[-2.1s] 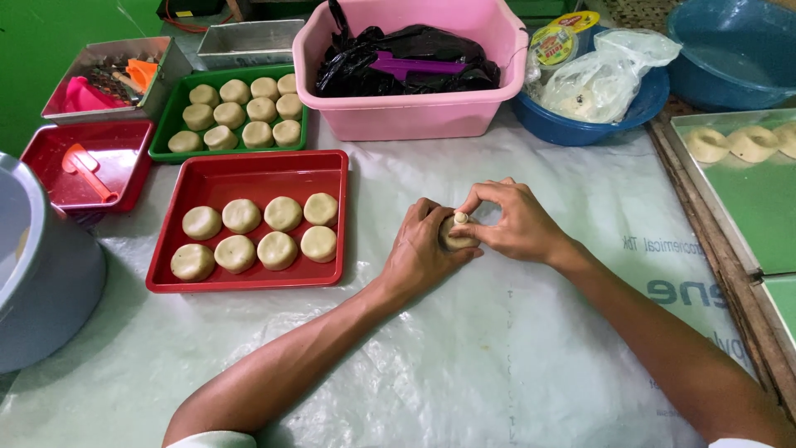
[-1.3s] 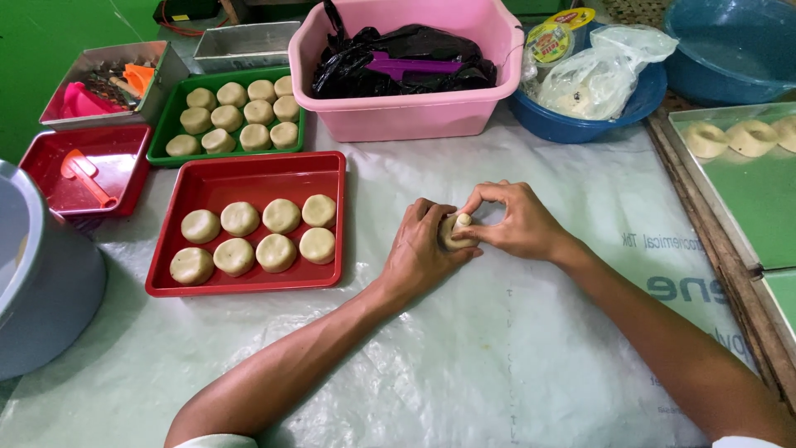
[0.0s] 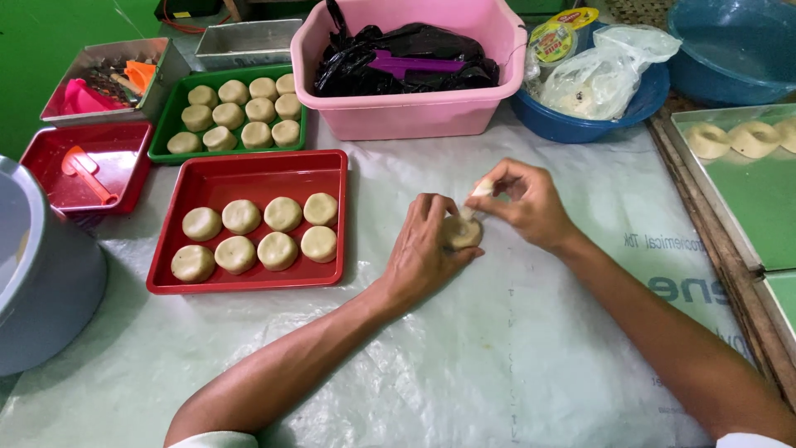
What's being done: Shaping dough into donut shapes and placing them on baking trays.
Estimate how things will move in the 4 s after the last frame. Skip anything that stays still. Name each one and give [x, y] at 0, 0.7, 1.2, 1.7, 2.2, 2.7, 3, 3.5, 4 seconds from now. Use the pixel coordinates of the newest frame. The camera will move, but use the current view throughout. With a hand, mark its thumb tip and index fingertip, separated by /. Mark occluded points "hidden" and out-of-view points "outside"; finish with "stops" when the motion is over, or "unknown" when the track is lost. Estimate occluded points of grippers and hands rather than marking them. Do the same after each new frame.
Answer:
small white cutter tube: [476, 199] [474, 203] [454, 208] [447, 201] [440, 198] stops
small dough plug: [485, 185] [480, 184] [469, 196] [483, 183] [478, 186] [473, 194] [472, 196] [470, 195] hidden
left hand: [479, 255]/[456, 212] [475, 231]/[447, 199] [460, 216]/[450, 218] [459, 209]/[447, 215] [453, 202]/[443, 212] stops
right hand: [463, 208]/[476, 191] [470, 194]/[467, 179] [461, 205]/[463, 190] [475, 188]/[474, 187] [480, 191]/[477, 173] [494, 196]/[474, 190] [493, 205]/[478, 197] [496, 216]/[470, 195] [486, 218]/[475, 205]

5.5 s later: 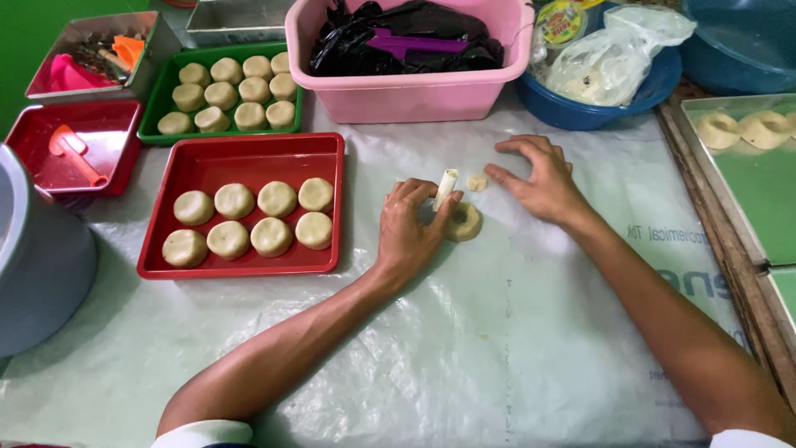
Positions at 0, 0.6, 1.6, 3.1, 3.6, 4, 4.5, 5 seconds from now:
right hand: [483, 172]/[497, 149] [502, 194]/[480, 182] [503, 200]/[466, 182] [506, 195]/[482, 180] [519, 189]/[490, 173] [506, 196]/[491, 189] [514, 199]/[489, 190] [515, 198]/[484, 177]

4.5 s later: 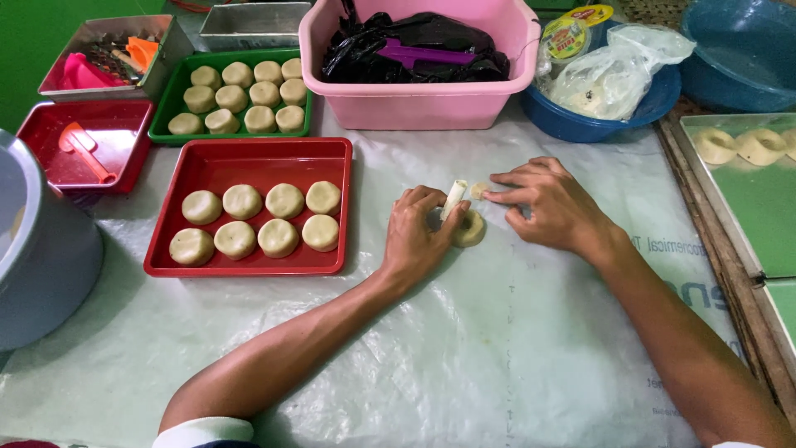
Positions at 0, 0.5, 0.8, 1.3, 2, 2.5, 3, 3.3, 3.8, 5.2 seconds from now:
left hand: [465, 206]/[452, 215] [464, 205]/[452, 215] [464, 207]/[451, 216] [464, 208]/[452, 216] [467, 207]/[454, 217] [468, 207]/[456, 218] [468, 206]/[454, 216] [467, 208]/[455, 217] [470, 210]/[456, 218] [449, 198]/[451, 194]
right hand: [517, 207]/[491, 198] [518, 207]/[487, 185] [503, 213]/[482, 196] [495, 214]/[480, 204] [508, 212]/[480, 196] [491, 209]/[475, 190] [495, 206]/[476, 189] [497, 205]/[478, 183] [509, 202]/[491, 185] [472, 224]/[467, 200]

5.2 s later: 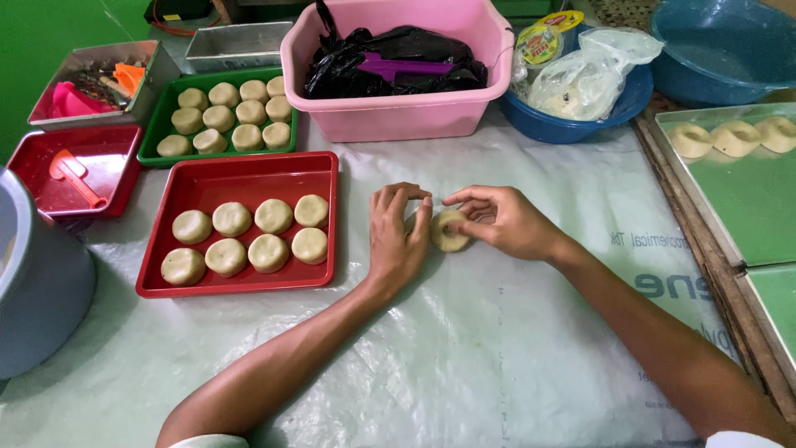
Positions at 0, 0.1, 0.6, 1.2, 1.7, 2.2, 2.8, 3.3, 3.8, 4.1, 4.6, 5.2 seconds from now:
pale dough ring: [450, 230] [455, 215] [500, 165] outside outside outside outside hidden hidden hidden hidden hidden
pale round dough piece: [192, 227] [192, 227] [192, 227] [192, 227] [192, 227] [192, 227] [192, 227] [192, 227] [192, 227] [192, 227] [181, 244] [200, 229]
left hand: [427, 204]/[430, 200] [438, 204]/[440, 196] [462, 185]/[460, 170] [697, 286]/[720, 257] [759, 323]/[795, 284] [747, 330]/[775, 296] [698, 355]/[716, 321] [483, 388]/[494, 362] [342, 273]/[336, 259] [342, 276]/[343, 267] [364, 271]/[367, 251] [354, 278]/[356, 259]
right hand: [451, 228]/[446, 205] [460, 211]/[451, 193] [509, 151]/[505, 139] outside outside outside outside [575, 116]/[556, 99] [216, 236]/[208, 227] [152, 258]/[151, 231] [153, 257]/[157, 242] [171, 233]/[155, 210]

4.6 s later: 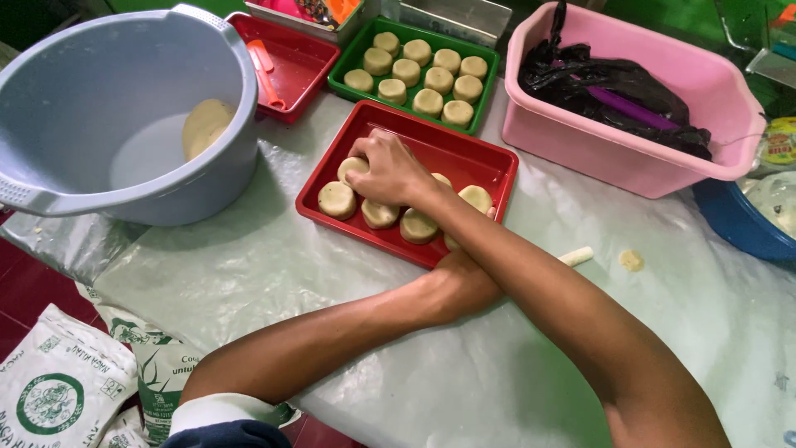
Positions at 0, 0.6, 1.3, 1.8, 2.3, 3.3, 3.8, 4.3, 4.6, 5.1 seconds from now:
small white cutter tube: [575, 258] [575, 255] [575, 252] [611, 227] [650, 255] [639, 266] [630, 263] stops
pale round dough piece: [353, 171] [451, 177] [626, 277] [643, 276] [643, 276] [635, 275] stops
left hand: [524, 276]/[526, 257] [527, 281]/[534, 264] [595, 269]/[581, 239] [627, 246]/[632, 230] [635, 274]/[639, 234] [629, 298]/[627, 257] stops
right hand: [350, 176]/[352, 162] [462, 176]/[457, 149] [641, 272]/[639, 256] [669, 265]/[671, 243] [678, 269]/[680, 249] [680, 269]/[665, 257] [665, 267]/[654, 256] [647, 267]/[663, 265] [657, 269]/[667, 267] [660, 276]/[648, 268]

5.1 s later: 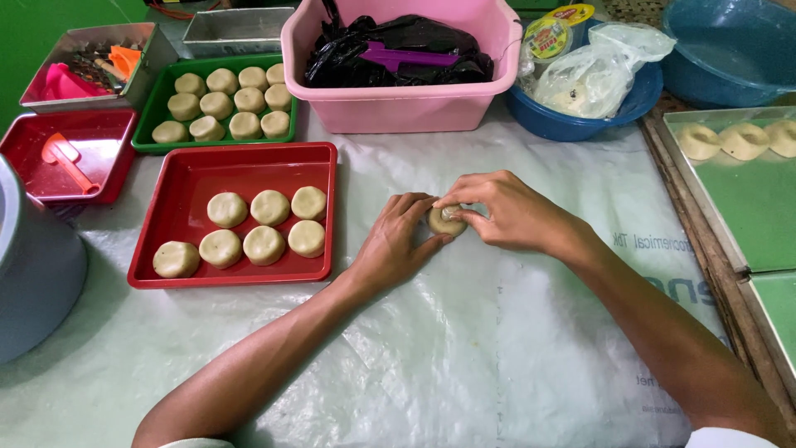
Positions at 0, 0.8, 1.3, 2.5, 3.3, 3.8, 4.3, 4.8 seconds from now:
small white cutter tube: [449, 212] [449, 209] [448, 209] [447, 210] [447, 209] [444, 208] [444, 207] [461, 185]
right hand: [454, 215]/[444, 212] [448, 216]/[449, 210] [445, 217]/[452, 209] [443, 220]/[453, 209] [442, 221]/[447, 211] [434, 220]/[448, 208] [435, 218]/[448, 207] [450, 186]/[466, 180]

